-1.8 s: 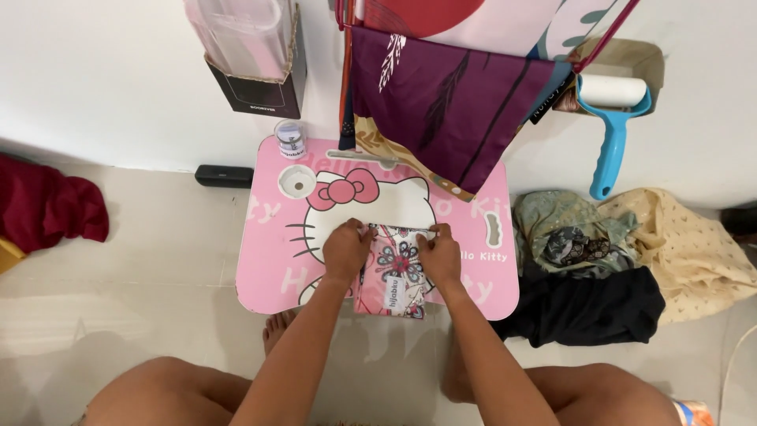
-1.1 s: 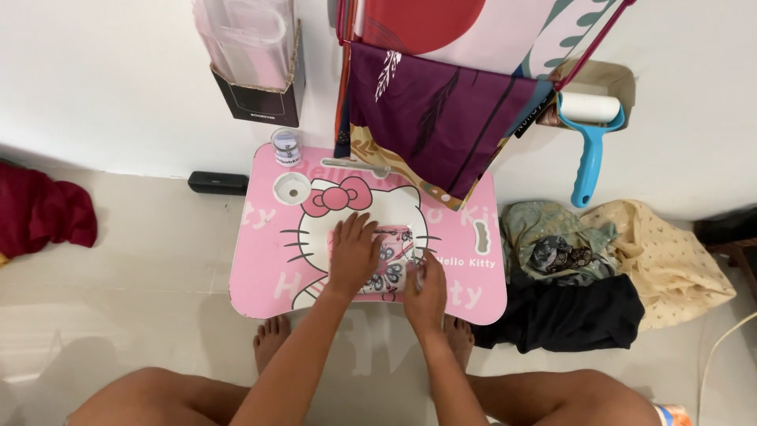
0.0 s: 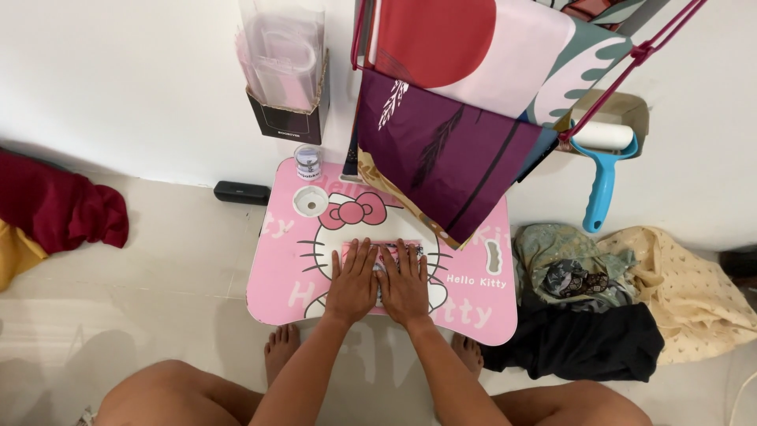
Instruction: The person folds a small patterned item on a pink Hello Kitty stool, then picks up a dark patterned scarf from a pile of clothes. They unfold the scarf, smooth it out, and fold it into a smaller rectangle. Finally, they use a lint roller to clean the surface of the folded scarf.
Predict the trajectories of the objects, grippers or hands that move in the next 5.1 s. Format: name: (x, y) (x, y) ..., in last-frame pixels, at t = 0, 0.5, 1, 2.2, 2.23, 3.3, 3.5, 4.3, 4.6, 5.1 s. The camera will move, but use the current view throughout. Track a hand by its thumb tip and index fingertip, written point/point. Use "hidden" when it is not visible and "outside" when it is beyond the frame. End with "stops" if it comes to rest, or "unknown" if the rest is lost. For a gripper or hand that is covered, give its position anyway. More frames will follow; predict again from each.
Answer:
left hand: (375, 274)/(376, 247) (374, 275)/(376, 248) (375, 274)/(376, 249) (374, 275)/(376, 248) (374, 275)/(376, 249) (374, 275)/(375, 249) (375, 275)/(375, 249) (394, 285)/(384, 253) stops

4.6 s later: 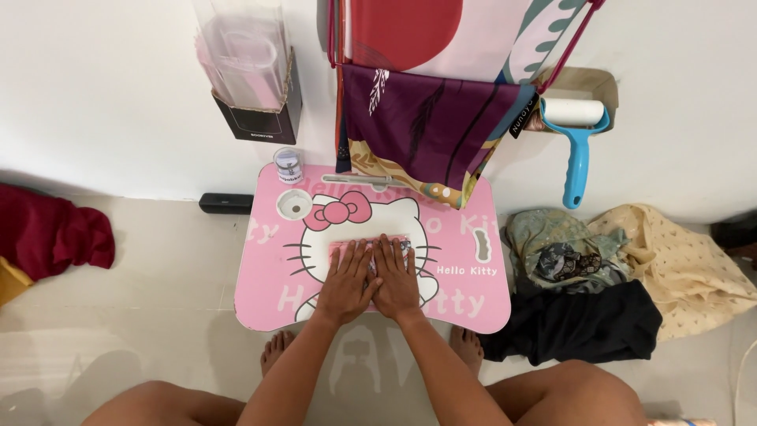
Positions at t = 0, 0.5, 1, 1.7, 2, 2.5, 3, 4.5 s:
pink floral scarf in plastic packet: (371, 264) (373, 266) (365, 280) (363, 293) (383, 389) outside outside outside
left hand: (383, 281)/(371, 250) (381, 280)/(370, 251) (381, 278)/(370, 252) (384, 275)/(366, 245) (416, 267)/(388, 190) (476, 234)/(469, 222) (639, 288)/(620, 285) outside
right hand: (366, 271)/(375, 244) (365, 270)/(373, 243) (381, 266)/(399, 234) (398, 259)/(405, 239) (415, 250)/(410, 218) (551, 276)/(551, 254) (673, 331)/(667, 324) outside

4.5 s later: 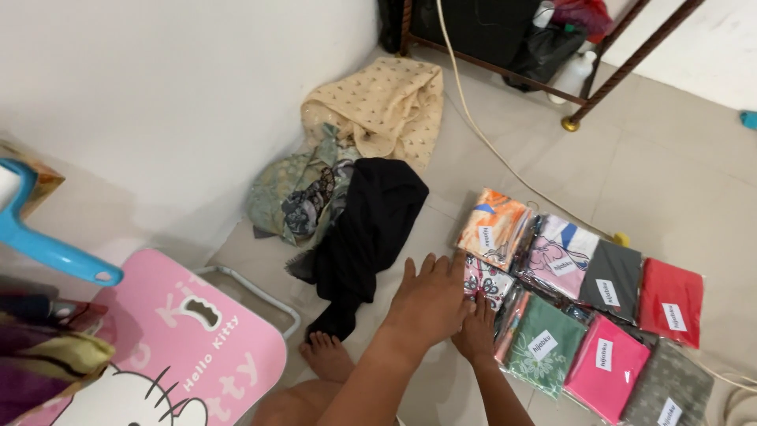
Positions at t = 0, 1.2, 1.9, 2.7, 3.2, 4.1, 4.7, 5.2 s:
pink floral scarf in plastic packet: (483, 284) (435, 313) (435, 313) (435, 313) hidden hidden hidden hidden
dark grey patterned scarf: (313, 201) (266, 140) (411, 165) outside outside outside outside outside
left hand: (469, 303)/(459, 252) (403, 209)/(393, 164) (351, 209)/(335, 190) outside outside outside outside outside
right hand: (452, 324)/(464, 294) (260, 119)/(252, 102) (416, 225)/(468, 119) outside outside outside outside outside

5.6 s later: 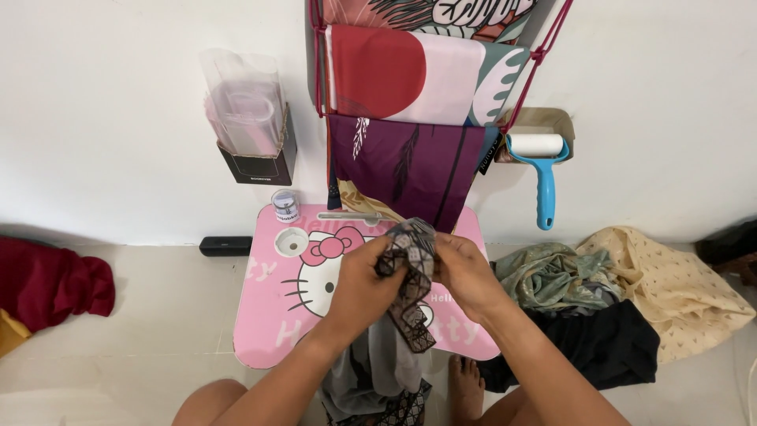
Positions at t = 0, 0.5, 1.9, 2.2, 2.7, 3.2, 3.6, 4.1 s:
dark grey patterned scarf: (388, 325) (383, 310) (380, 342) (395, 305) (417, 282) (374, 307) (367, 334) (377, 328)
left hand: (405, 264)/(403, 244) (353, 207)/(366, 215) (413, 271)/(420, 272) (381, 283)/(375, 279) (336, 258)/(336, 264) (284, 221)/(293, 215) (377, 233)/(391, 228) (392, 255)/(392, 255)
right hand: (426, 237)/(412, 248) (428, 232)/(427, 235) (411, 288)/(402, 262) (480, 214)/(480, 214) (554, 189)/(546, 194) (460, 325)/(472, 331) (395, 305)/(393, 285) (437, 253)/(432, 236)

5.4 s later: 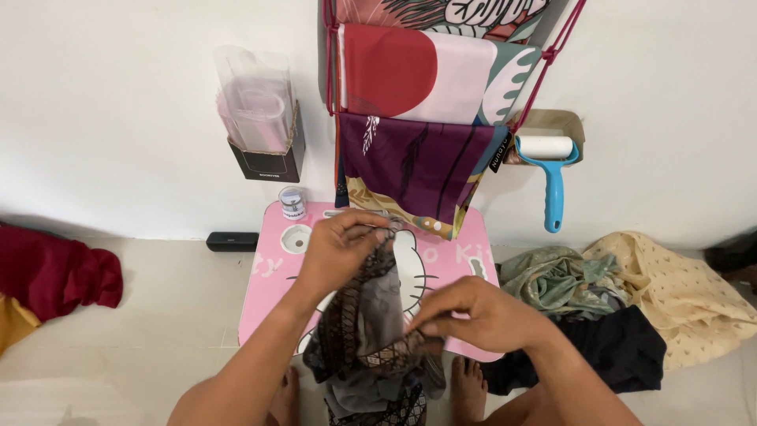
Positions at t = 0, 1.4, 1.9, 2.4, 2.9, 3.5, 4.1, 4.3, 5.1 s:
dark grey patterned scarf: (373, 331) (384, 339) (382, 340) (385, 340) (384, 345) (384, 345) (412, 308) (404, 304) (382, 302)
left hand: (384, 234)/(386, 219) (405, 258)/(411, 233) (411, 261)/(410, 256) (407, 255)/(413, 251) (409, 265)/(412, 257) (403, 274)/(410, 265) (281, 257)/(279, 253) (237, 235)/(255, 228) (182, 215)/(197, 205)
right hand: (423, 325)/(411, 325) (416, 257)/(426, 248) (418, 257)/(422, 244) (423, 259)/(424, 231) (416, 267)/(417, 248) (424, 264)/(421, 257) (615, 204)/(627, 208) (597, 213)/(606, 217) (562, 230)/(566, 222)

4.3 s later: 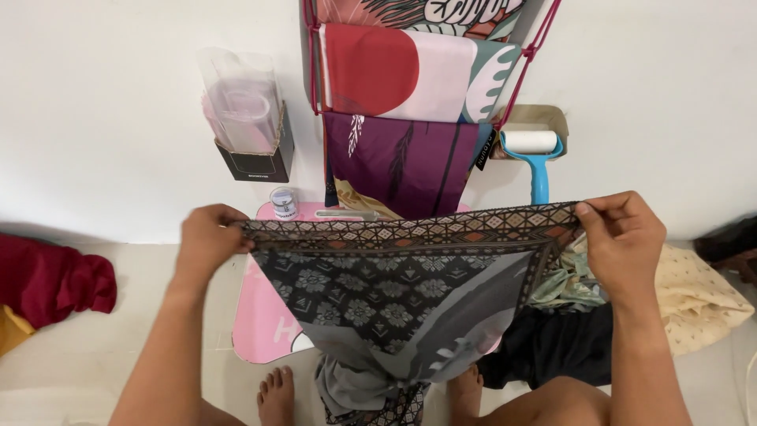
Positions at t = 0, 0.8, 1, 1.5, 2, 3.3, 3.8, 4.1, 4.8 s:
dark grey patterned scarf: (396, 296) (374, 294) (373, 295) (373, 295) (375, 293) (368, 334) (362, 323) (362, 324) (348, 315)
left hand: (231, 232)/(249, 225) (176, 212)/(190, 202) (176, 207)/(183, 201) (186, 216)/(199, 207) (203, 211)/(200, 200) (405, 249)/(404, 240) (377, 221)/(383, 214) (371, 217)/(380, 210) (329, 200)/(332, 191)
right hand: (583, 203)/(592, 207) (550, 221)/(553, 213) (549, 223)/(553, 214) (561, 211)/(566, 206) (582, 210)/(592, 202) (404, 243)/(407, 231) (395, 256)/(405, 255) (382, 269)/(385, 267) (393, 299)/(406, 307)

